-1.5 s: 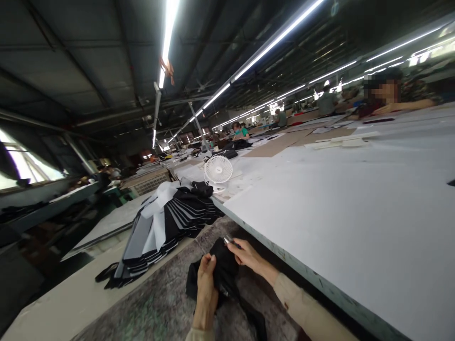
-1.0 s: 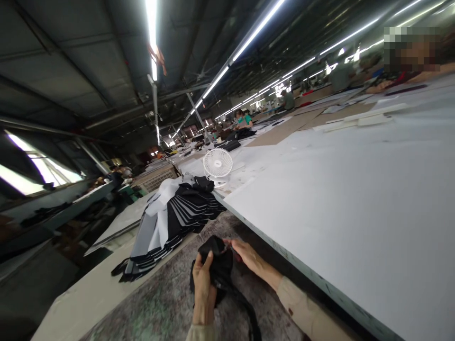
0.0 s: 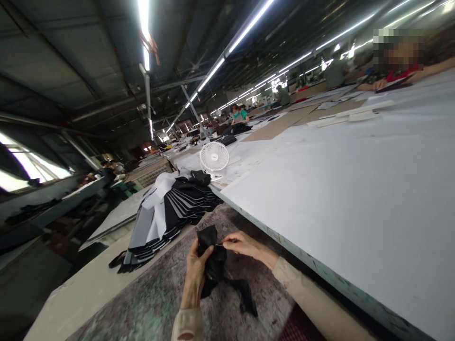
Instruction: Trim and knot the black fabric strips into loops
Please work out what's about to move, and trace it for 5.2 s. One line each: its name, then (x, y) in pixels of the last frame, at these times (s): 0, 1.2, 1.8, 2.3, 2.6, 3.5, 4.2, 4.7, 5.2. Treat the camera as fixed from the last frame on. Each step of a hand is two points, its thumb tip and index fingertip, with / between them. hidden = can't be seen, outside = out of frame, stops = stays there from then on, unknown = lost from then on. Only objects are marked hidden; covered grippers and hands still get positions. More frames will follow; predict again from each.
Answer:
blue-handled thread snips: (223, 244) hidden hidden hidden hidden hidden hidden hidden (236, 239)
bunch of black fabric strips: (215, 260) (220, 259) (220, 258) (222, 260) (223, 259) (226, 261) (220, 264) (210, 268) (205, 270)
left hand: (214, 245)/(208, 235) (221, 248)/(215, 230) (223, 247)/(215, 230) (227, 250)/(220, 230) (231, 252)/(225, 232) (232, 253)/(234, 233) (216, 242)/(214, 234) (218, 279)/(212, 254) (197, 263)/(195, 269)
right hand: (224, 245)/(221, 247) (228, 246)/(232, 251) (228, 247)/(231, 250) (228, 248)/(233, 250) (228, 249)/(230, 249) (229, 249)/(229, 248) (224, 256)/(221, 241) (225, 235)/(228, 235) (237, 248)/(233, 225)

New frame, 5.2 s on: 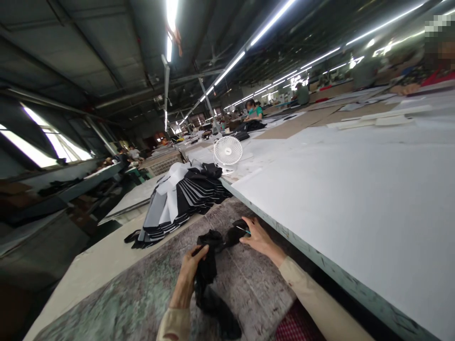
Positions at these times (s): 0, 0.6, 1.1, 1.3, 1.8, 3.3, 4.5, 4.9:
blue-handled thread snips: (243, 230) (241, 236) (239, 241) (238, 241) (241, 243) (240, 239) (249, 207) (233, 217)
bunch of black fabric strips: (213, 254) (218, 251) (230, 249) (231, 248) (232, 250) (232, 251) (224, 246) (196, 275)
left hand: (206, 246)/(203, 252) (213, 241)/(210, 240) (225, 233)/(220, 234) (227, 234)/(221, 235) (232, 237)/(227, 235) (234, 237)/(223, 224) (233, 258)/(229, 252) (186, 285)/(189, 280)
right hand: (243, 239)/(241, 217) (240, 220)/(235, 216) (233, 233)/(231, 240) (232, 235)/(232, 241) (233, 237)/(237, 243) (236, 229)/(236, 243) (239, 206)/(243, 208) (228, 221)/(228, 218)

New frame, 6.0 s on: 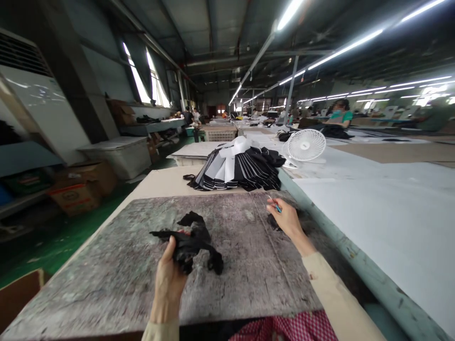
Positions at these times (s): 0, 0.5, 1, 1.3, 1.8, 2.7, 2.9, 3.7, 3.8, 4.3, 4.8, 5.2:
blue-handled thread snips: (276, 206) (273, 219) (285, 221) (302, 214) (298, 226) (303, 241) (303, 244) (333, 249) (338, 249) (362, 260) (379, 260) (374, 263)
bunch of black fabric strips: (192, 242) (251, 224) (267, 228) (274, 224) (273, 234) (273, 232) (274, 231) (322, 246) (322, 238) (341, 251) (340, 252) (331, 251)
left hand: (176, 239)/(181, 232) (247, 229)/(240, 218) (261, 235)/(257, 227) (270, 236)/(265, 233) (249, 234)/(248, 238) (234, 200)/(229, 201) (235, 197)/(229, 196) (300, 231)/(296, 221) (324, 254)/(312, 244) (330, 265)/(313, 265) (289, 252)/(284, 246) (315, 244)/(299, 241)
right hand: (267, 208)/(267, 204) (265, 223)/(262, 224) (276, 222)/(277, 228) (289, 213)/(291, 223) (286, 225)/(288, 232) (291, 247)/(291, 248) (293, 248)/(293, 247) (310, 241)/(309, 241) (319, 241)/(318, 244) (348, 251)/(341, 269) (359, 251)/(352, 266) (353, 249)/(339, 257)

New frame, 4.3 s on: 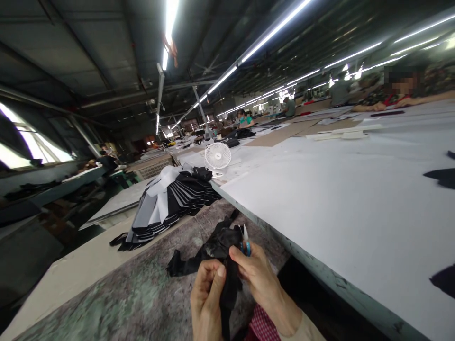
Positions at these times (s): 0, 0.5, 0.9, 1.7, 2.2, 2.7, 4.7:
blue-handled thread snips: (247, 242) (250, 237) (252, 239) (255, 250) (248, 260) (243, 255) (177, 229)
bunch of black fabric strips: (222, 250) (220, 253) (220, 254) (225, 254) (219, 256) (223, 257) (191, 259)
left hand: (222, 265)/(220, 271) (189, 279)/(200, 269) (213, 253)/(209, 255) (224, 258)/(220, 265) (211, 255)/(208, 263) (222, 257)/(219, 266) (133, 254)/(150, 226)
right hand: (231, 243)/(243, 256) (232, 241)/(243, 251) (237, 239)/(237, 248) (242, 240)/(242, 247) (232, 267)/(225, 256) (235, 252)/(235, 255) (159, 240)/(157, 253)

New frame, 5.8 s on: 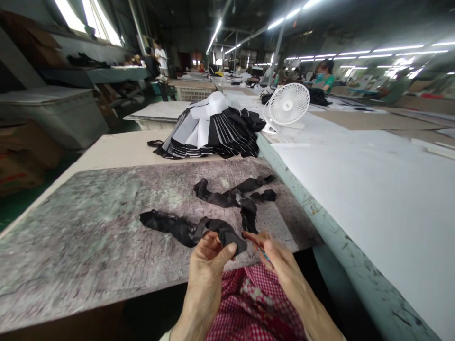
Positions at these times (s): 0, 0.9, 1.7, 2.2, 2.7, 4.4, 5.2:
blue-handled thread snips: (264, 254) hidden hidden (259, 259) (278, 218) outside outside
black fabric strip: (192, 232) (193, 230) (195, 231) (194, 233) hidden hidden (135, 142)
left hand: (235, 243)/(223, 235) (239, 239)/(230, 230) (238, 240)/(228, 230) (239, 245)/(232, 240) (253, 216)/(242, 208) unknown
right hand: (262, 240)/(246, 232) (248, 245)/(246, 252) (245, 246)/(244, 257) (252, 245)/(241, 249) (245, 216)/(249, 222) outside/(403, 18) outside

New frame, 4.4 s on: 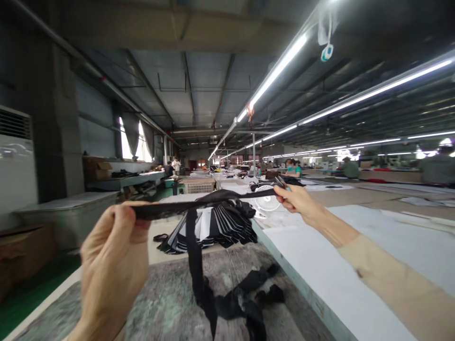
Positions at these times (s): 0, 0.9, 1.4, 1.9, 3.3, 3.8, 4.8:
blue-handled thread snips: (283, 185) (360, 202) hidden hidden (266, 276) (272, 268) (275, 253)
bunch of black fabric strips: (238, 301) (238, 301) (238, 301) (245, 300) (248, 275) (252, 285) (263, 271)
black fabric strip: (178, 207) (166, 252) (171, 284) (178, 326) stops
black fabric strip: (249, 195) (307, 225) (341, 246) (380, 270) (371, 274) stops
left hand: (129, 207)/(141, 206) (119, 245)/(111, 248) unknown
right hand: (272, 186)/(281, 193) (352, 202)/(361, 210) unknown

